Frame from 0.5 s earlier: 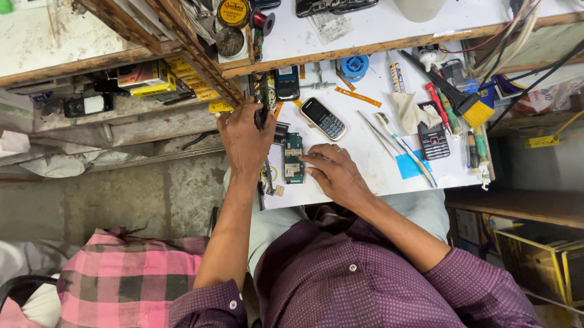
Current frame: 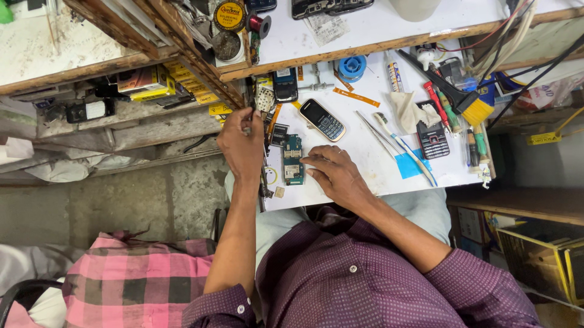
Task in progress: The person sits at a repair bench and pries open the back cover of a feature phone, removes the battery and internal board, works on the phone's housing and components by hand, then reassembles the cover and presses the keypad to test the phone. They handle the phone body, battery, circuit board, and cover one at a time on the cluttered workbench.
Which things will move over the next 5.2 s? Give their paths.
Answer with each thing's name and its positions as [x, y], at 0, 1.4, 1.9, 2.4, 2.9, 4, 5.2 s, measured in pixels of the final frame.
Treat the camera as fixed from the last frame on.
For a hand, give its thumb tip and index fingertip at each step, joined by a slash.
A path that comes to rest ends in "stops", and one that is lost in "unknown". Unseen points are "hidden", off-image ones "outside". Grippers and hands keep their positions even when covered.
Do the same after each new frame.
phone circuit board with screen and white keypad: [293, 159] [300, 150] [306, 149] [319, 154] [323, 151] [339, 153] [347, 164]
left hand: [256, 113]/[249, 110] [274, 121]/[266, 119] [276, 127]/[268, 126] [305, 159]/[299, 146] [318, 162]/[316, 150] [325, 171]/[320, 146] [338, 183]/[331, 154]
right hand: [310, 174]/[303, 161] [292, 183]/[293, 165] [317, 172]/[312, 160] [332, 154]/[330, 139] [336, 151]/[333, 141] [358, 149]/[361, 136] [368, 164]/[368, 151]

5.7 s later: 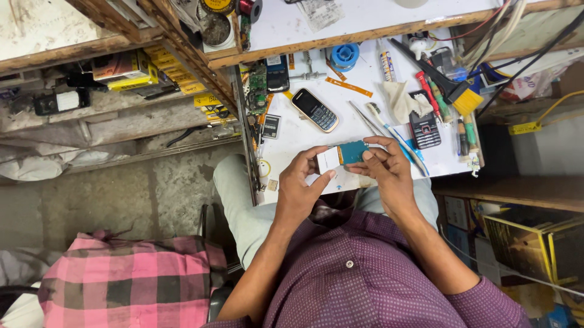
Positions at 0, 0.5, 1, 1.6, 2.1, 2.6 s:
left hand: [333, 173]/[325, 147] [335, 178]/[330, 152] [336, 175]/[330, 144] [340, 174]/[332, 146] [340, 176]/[338, 150] [338, 175]/[338, 148]
right hand: [368, 153]/[366, 141] [368, 158]/[365, 142] [370, 155]/[368, 141] [375, 146]/[364, 136] [367, 143]/[352, 141] [365, 143]/[349, 139]

